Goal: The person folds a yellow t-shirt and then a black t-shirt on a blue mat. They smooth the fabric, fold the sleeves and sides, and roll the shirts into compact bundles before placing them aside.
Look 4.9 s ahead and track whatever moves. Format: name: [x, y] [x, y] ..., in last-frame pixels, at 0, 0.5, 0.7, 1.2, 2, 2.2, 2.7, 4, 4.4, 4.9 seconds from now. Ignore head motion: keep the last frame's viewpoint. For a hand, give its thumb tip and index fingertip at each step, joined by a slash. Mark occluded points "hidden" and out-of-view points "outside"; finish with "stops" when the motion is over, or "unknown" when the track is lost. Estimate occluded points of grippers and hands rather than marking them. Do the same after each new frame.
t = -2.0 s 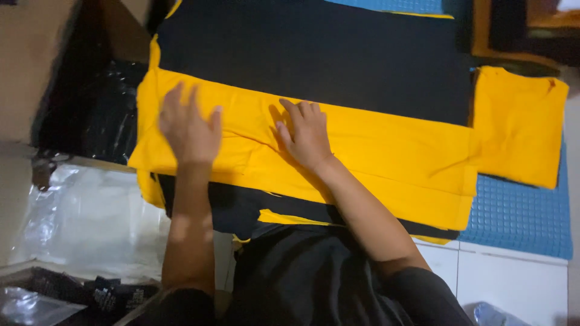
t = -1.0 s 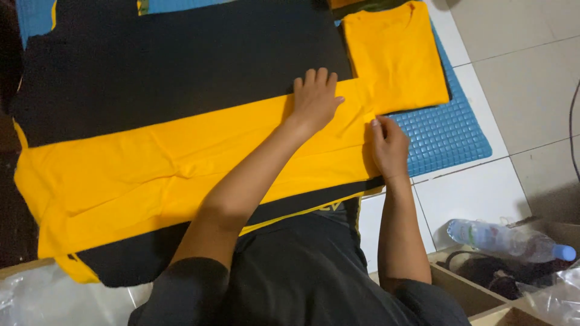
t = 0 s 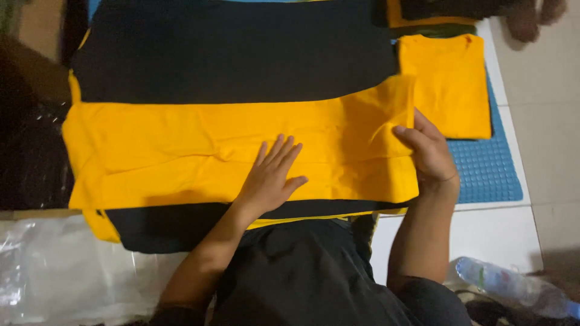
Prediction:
yellow t-shirt: [245, 152] [200, 157] [190, 155] [197, 152] [195, 153] [194, 156] [198, 153] [225, 147] [228, 146] [252, 91]
left hand: [308, 176]/[302, 145] [260, 147]/[246, 122] [234, 147]/[219, 119] [273, 130]/[263, 108] [238, 176]/[216, 158] [236, 178]/[223, 167] [265, 170]/[250, 144] [180, 141]/[177, 124] [193, 152]/[178, 132] [175, 93]/[223, 75]
right hand: [390, 129]/[390, 97] [281, 142]/[281, 112] [312, 131]/[310, 106] [273, 130]/[274, 107] [300, 156]/[321, 150] [297, 155]/[312, 159] [297, 147]/[295, 148] [272, 127]/[279, 112] [258, 142]/[281, 139] [257, 146]/[260, 139]

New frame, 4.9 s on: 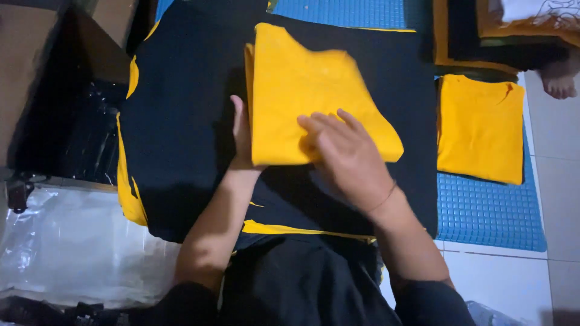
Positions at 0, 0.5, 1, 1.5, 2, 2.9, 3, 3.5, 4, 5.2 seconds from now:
yellow t-shirt: [308, 100] [313, 137] [311, 137] [344, 140] [490, 120] stops
black t-shirt: [227, 113] [227, 113] [227, 113] [227, 113] [227, 113] [227, 113] [227, 113] [227, 113] [227, 113] [270, 113]
left hand: [236, 91]/[281, 81] [276, 169]/[267, 159] [277, 140]/[255, 134] [318, 141]/[314, 124] [455, 122]/[454, 97] [304, 214]/[320, 189] [280, 207]/[290, 192] [259, 199]/[259, 198] [268, 192]/[256, 190] [143, 70]/[154, 68]
right hand: [308, 152]/[312, 145] [349, 174]/[362, 166] [356, 148]/[370, 145] [386, 147]/[397, 143] [547, 133]/[562, 128] [477, 138]/[509, 130] [460, 145]/[479, 134] [311, 195]/[311, 190] [338, 185]/[332, 177] [444, 100]/[442, 94]

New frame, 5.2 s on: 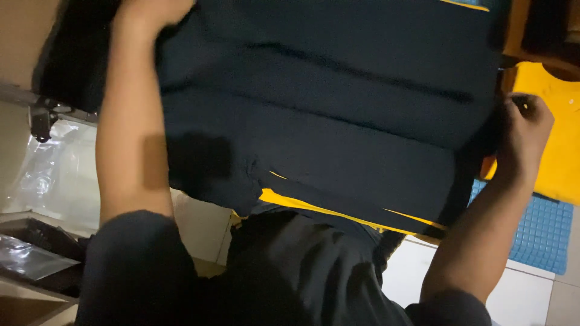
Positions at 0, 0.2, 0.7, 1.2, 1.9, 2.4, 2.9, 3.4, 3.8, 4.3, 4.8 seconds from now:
black t-shirt: [317, 86] [320, 74] [325, 72] [319, 75] [315, 94] [318, 100] [319, 100] [327, 104] [331, 99] [321, 95] [324, 81]
left hand: [182, 14]/[192, 13] [191, 3]/[181, 24] [158, 57]/[138, 74] [147, 60]/[142, 74] [134, 108]/[120, 98] [225, 120]/[208, 91] [222, 47]/[195, 30] [229, 47]/[225, 41] [236, 44]/[230, 34] [174, 90]/[197, 62] [252, 111]/[249, 82]
right hand: [506, 102]/[506, 95] [494, 93]/[510, 87] [477, 143]/[510, 131] [477, 149]/[504, 135] [467, 197]/[493, 184] [415, 157]/[442, 131] [270, 87]/[301, 86] [282, 65]/[286, 59] [282, 65]/[288, 65] [255, 113]/[254, 110] [302, 135]/[305, 95]

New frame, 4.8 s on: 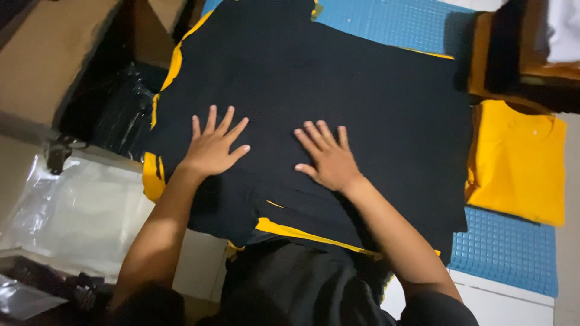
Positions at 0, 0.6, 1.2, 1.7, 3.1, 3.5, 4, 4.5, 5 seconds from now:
black t-shirt: [313, 122] [313, 122] [314, 120] [302, 140] [317, 145] [308, 144] [304, 148] stops
left hand: [249, 146]/[246, 120] [327, 88]/[334, 69] [294, 69]/[300, 69] [283, 119]/[288, 116] [190, 67]/[187, 55] [193, 56]/[194, 36] [281, 133]/[282, 130] [289, 118]/[299, 103] [219, 95]/[205, 69]
right hand: [295, 167]/[297, 131] [413, 107]/[427, 87] [474, 117]/[482, 113] [467, 159]/[468, 157] [222, 171]/[229, 154] [378, 160]/[394, 130] [451, 183]/[449, 165] [375, 147]/[387, 123] [422, 143]/[451, 126]

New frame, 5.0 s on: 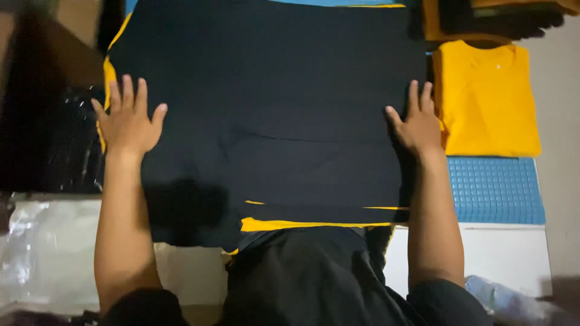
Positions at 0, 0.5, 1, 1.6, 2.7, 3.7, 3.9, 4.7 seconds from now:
black t-shirt: [272, 140] [284, 157] [289, 162] [281, 148] [276, 141] [283, 137] [272, 138] [234, 140]
left hand: [163, 105]/[140, 80] [163, 181]/[173, 169] [167, 171]/[169, 170] [135, 87]/[142, 98] [235, 121]/[236, 97] [434, 103]/[439, 92] [399, 105]/[413, 81] [298, 125]/[297, 104]
right hand: [388, 107]/[414, 82] [236, 162]/[215, 153] [222, 147]/[215, 144] [218, 110]/[231, 73] [356, 107]/[373, 84] [419, 126]/[425, 119] [426, 117]/[425, 114] [303, 123]/[298, 94]

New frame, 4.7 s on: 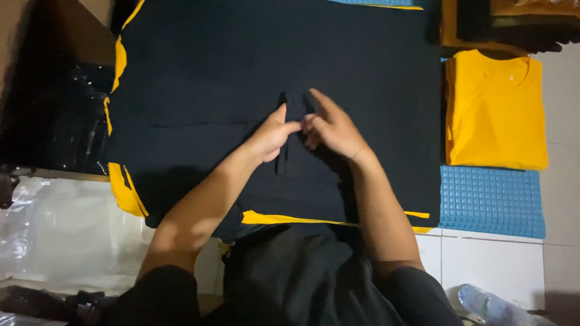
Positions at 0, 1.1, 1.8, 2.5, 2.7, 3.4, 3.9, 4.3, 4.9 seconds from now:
black t-shirt: [240, 131] [239, 128] [236, 133] [317, 131] [317, 131] [258, 122] [256, 122] [314, 88] [312, 120]
left hand: [306, 121]/[306, 100] [305, 121]/[279, 90] [284, 153]/[283, 127] [361, 177]/[356, 134] [307, 133]/[320, 116] [221, 109]/[219, 87] [272, 137]/[254, 119] [249, 83]/[290, 82] [277, 173]/[269, 147]
right hand: [310, 119]/[308, 90] [316, 121]/[337, 96] [335, 136]/[360, 130] [425, 124]/[429, 127] [415, 113]/[423, 113] [312, 108]/[332, 112] [295, 120]/[312, 117] [317, 155]/[316, 145] [365, 159]/[376, 144]

